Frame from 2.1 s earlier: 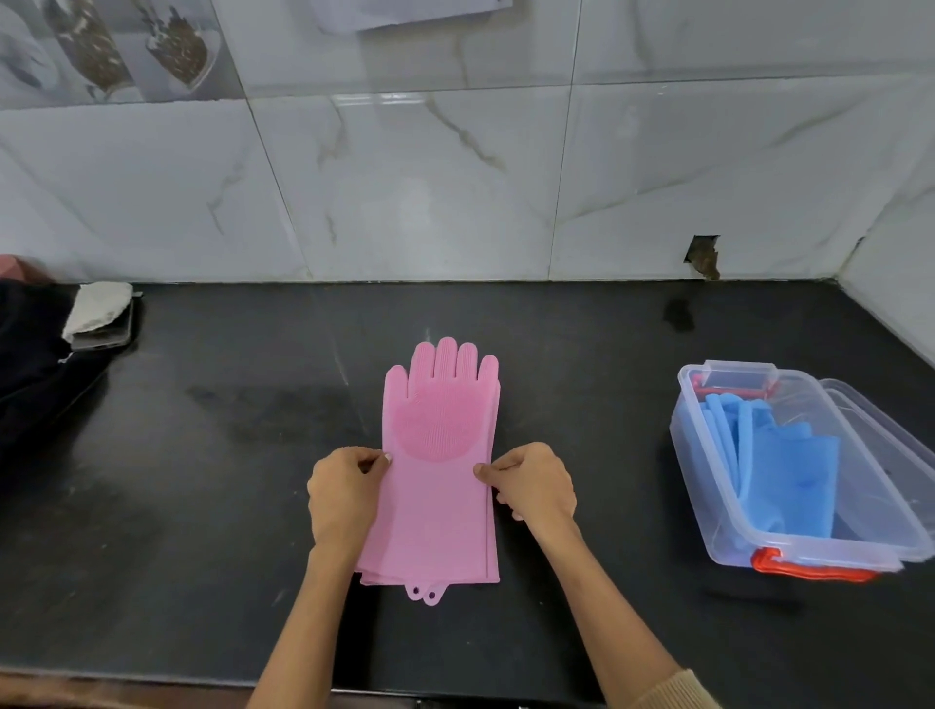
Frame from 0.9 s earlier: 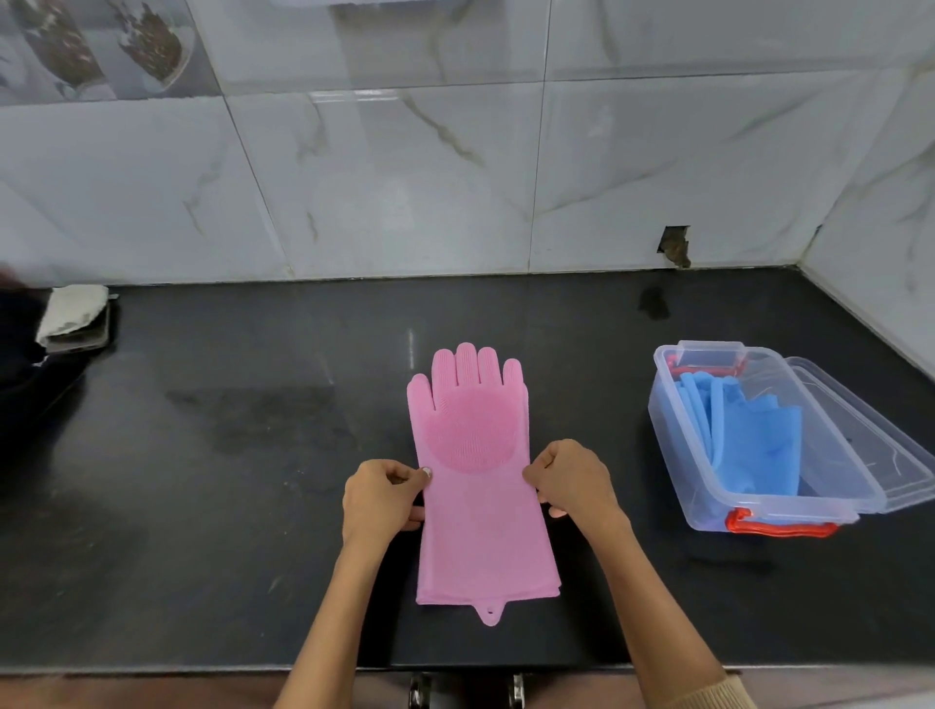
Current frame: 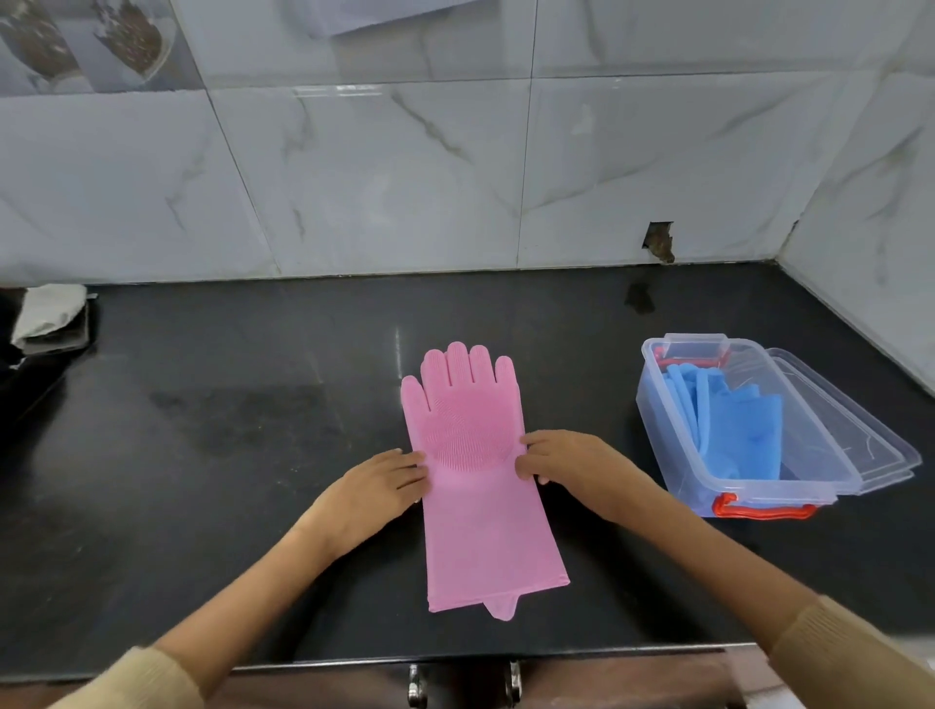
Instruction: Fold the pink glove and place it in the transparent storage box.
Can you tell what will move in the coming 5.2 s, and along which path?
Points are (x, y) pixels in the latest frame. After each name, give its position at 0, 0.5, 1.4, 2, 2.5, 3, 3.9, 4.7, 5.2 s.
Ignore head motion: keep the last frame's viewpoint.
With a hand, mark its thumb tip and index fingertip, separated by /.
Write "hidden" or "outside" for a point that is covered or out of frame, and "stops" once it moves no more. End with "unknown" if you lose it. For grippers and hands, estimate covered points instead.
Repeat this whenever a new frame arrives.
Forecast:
pink rubber gloves: (479, 479) (477, 469) (462, 404) (461, 409) (458, 401) (457, 401) (496, 391) (647, 394) (462, 392)
transparent storage box with red buckles: (738, 431) (738, 431) (738, 431) (738, 431) (738, 431) (738, 431) (738, 431) (738, 431) (469, 450)
left hand: (386, 538)/(421, 504) (432, 468)/(414, 476) (408, 419)/(423, 444) (406, 407)/(403, 399) (430, 402)/(417, 411) (426, 391)/(407, 411) (441, 357)/(443, 342) (601, 353)/(600, 333) (422, 369)/(394, 328)
right hand: (534, 483)/(519, 476) (533, 450)/(513, 455) (518, 389)/(510, 420) (501, 374)/(511, 369) (494, 356)/(500, 361) (484, 366)/(509, 391) (535, 360)/(545, 330) (696, 364)/(705, 336) (500, 359)/(504, 321)

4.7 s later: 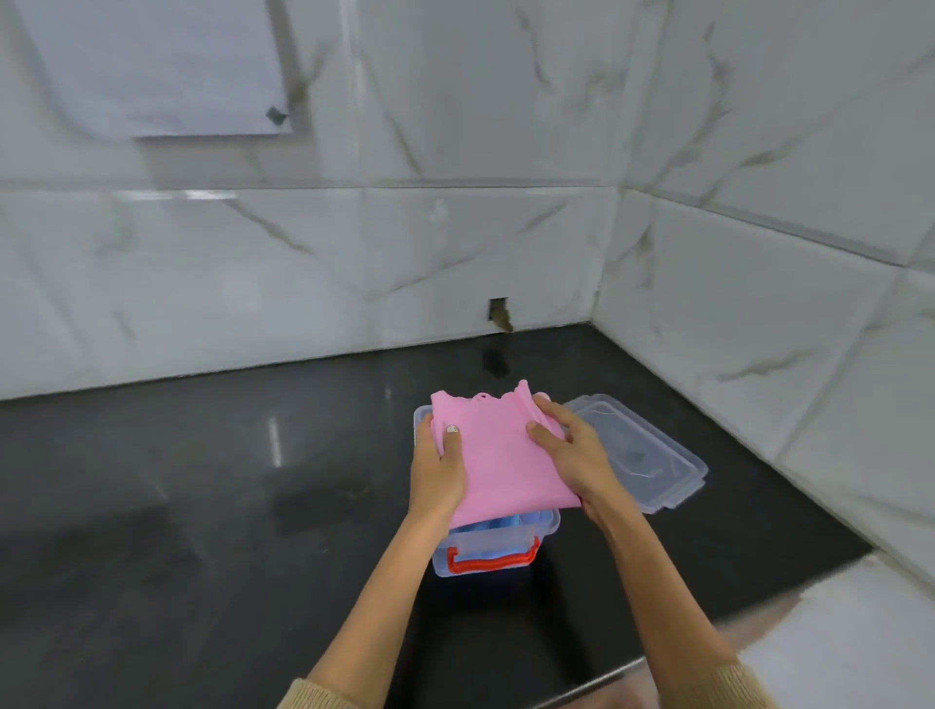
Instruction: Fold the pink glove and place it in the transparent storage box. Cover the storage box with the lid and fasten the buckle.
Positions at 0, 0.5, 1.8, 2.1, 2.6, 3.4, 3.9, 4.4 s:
pink rubber gloves: (500, 453) (324, 484) (324, 507) (316, 510) (323, 496) stops
transparent storage box with red buckles: (489, 512) (329, 548) (327, 511) stops
transparent plastic lid: (636, 452) (636, 452) (636, 452) (636, 452) (636, 452) (487, 367) (318, 472) (322, 498)
left hand: (450, 424)/(449, 405) (270, 469)/(237, 430) (313, 473)/(284, 422) (366, 434)/(342, 393) (632, 486)/(619, 447) (503, 377)/(523, 356) (245, 478)/(251, 450) (257, 528)/(241, 504)
right hand: (530, 421)/(535, 395) (357, 444)/(359, 406) (303, 475)/(294, 421) (392, 447)/(399, 398) (690, 504)/(709, 471) (533, 381)/(525, 383) (340, 488)/(367, 451) (391, 495)/(384, 480)

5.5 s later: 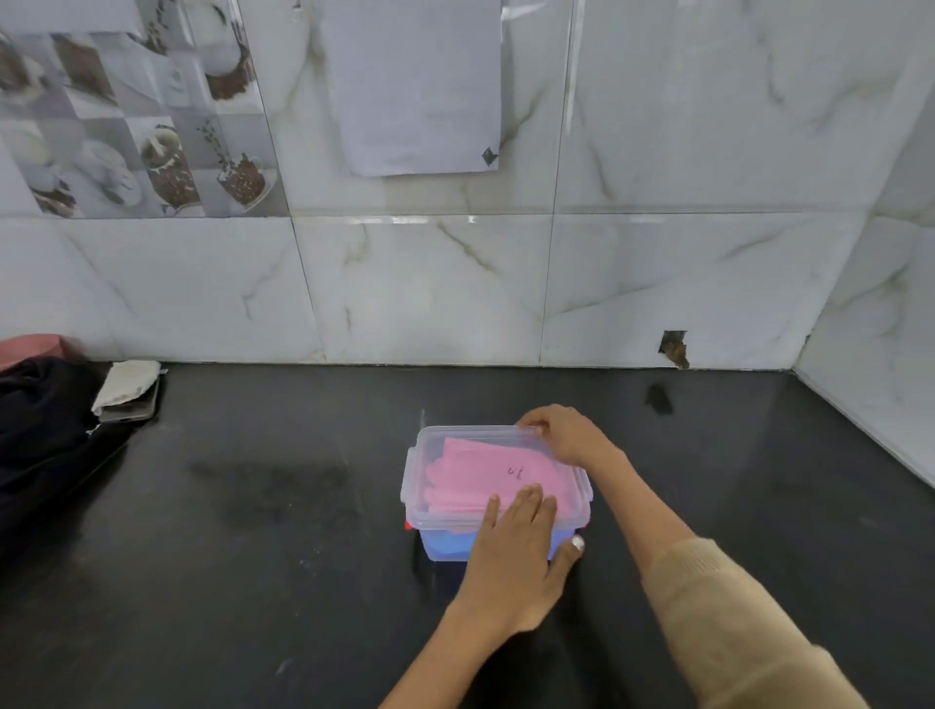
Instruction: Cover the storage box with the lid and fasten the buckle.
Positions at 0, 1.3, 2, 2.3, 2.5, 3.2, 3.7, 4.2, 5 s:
left hand: (575, 530)/(550, 486) (445, 433)/(425, 407) (526, 458)/(502, 423) (526, 464)/(500, 429) (527, 463)/(501, 427) (527, 462)/(501, 427) (526, 461)/(499, 426) (469, 451)/(463, 424) (380, 466)/(354, 489)
right hand: (543, 429)/(516, 422) (532, 446)/(541, 413) (586, 463)/(551, 475) (572, 463)/(557, 468) (567, 464)/(567, 471) (572, 461)/(591, 444) (578, 459)/(581, 446) (514, 453)/(520, 417) (506, 469)/(510, 432)

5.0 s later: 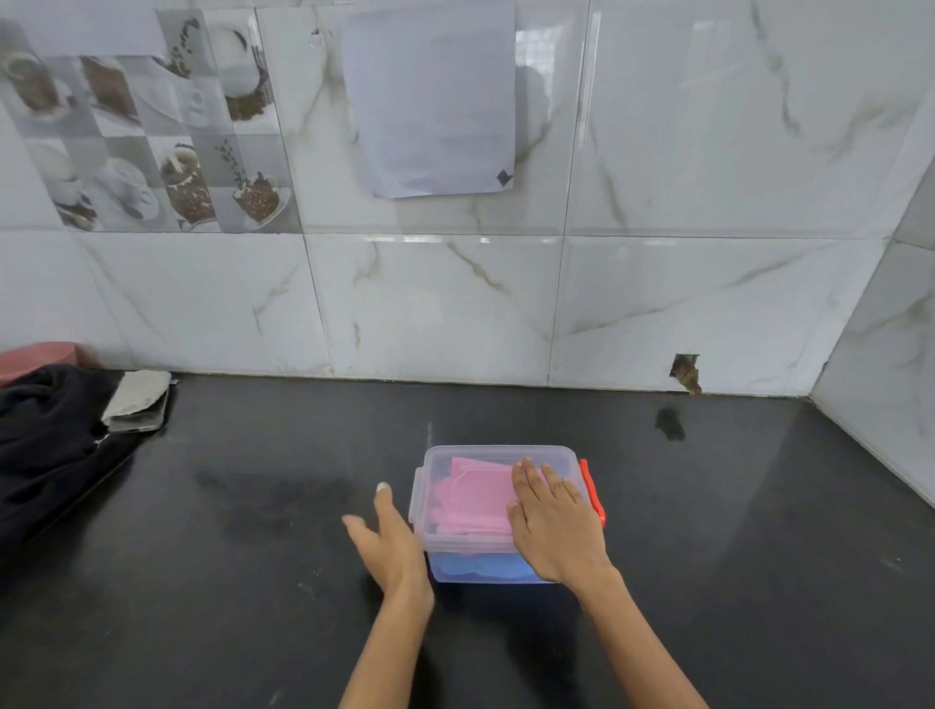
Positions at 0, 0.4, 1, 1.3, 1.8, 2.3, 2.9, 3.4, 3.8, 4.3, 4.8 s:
pink rubber gloves: (494, 497) (494, 497) (494, 497) (494, 497) (494, 497) (494, 497) (494, 497) (500, 501) (531, 505) (676, 554) (672, 560)
transparent storage box with red buckles: (503, 519) (503, 519) (503, 519) (503, 519) (503, 519) (503, 519) (503, 519) (504, 522) (532, 526) (662, 569) (670, 582)
transparent plastic lid: (501, 496) (503, 496) (503, 494) (504, 495) (502, 495) (505, 496) (505, 496) (505, 498) (532, 503) (670, 548) (674, 560)
left hand: (382, 490)/(356, 511) (423, 495)/(437, 519) (429, 496)/(391, 492) (423, 499)/(401, 489) (439, 482)/(398, 448) (487, 482)/(468, 444) (429, 438)/(403, 399) (414, 484)/(452, 484) (443, 480)/(476, 484) (550, 482)/(582, 495) (625, 536)/(618, 516)
right hand: (511, 496)/(516, 457) (511, 496)/(518, 456) (510, 496)/(517, 456) (511, 496)/(518, 456) (512, 495)/(518, 457) (512, 495)/(518, 457) (570, 444)/(569, 407) (589, 479)/(552, 486) (625, 490)/(584, 491) (797, 589)/(756, 566) (729, 647)/(752, 631)

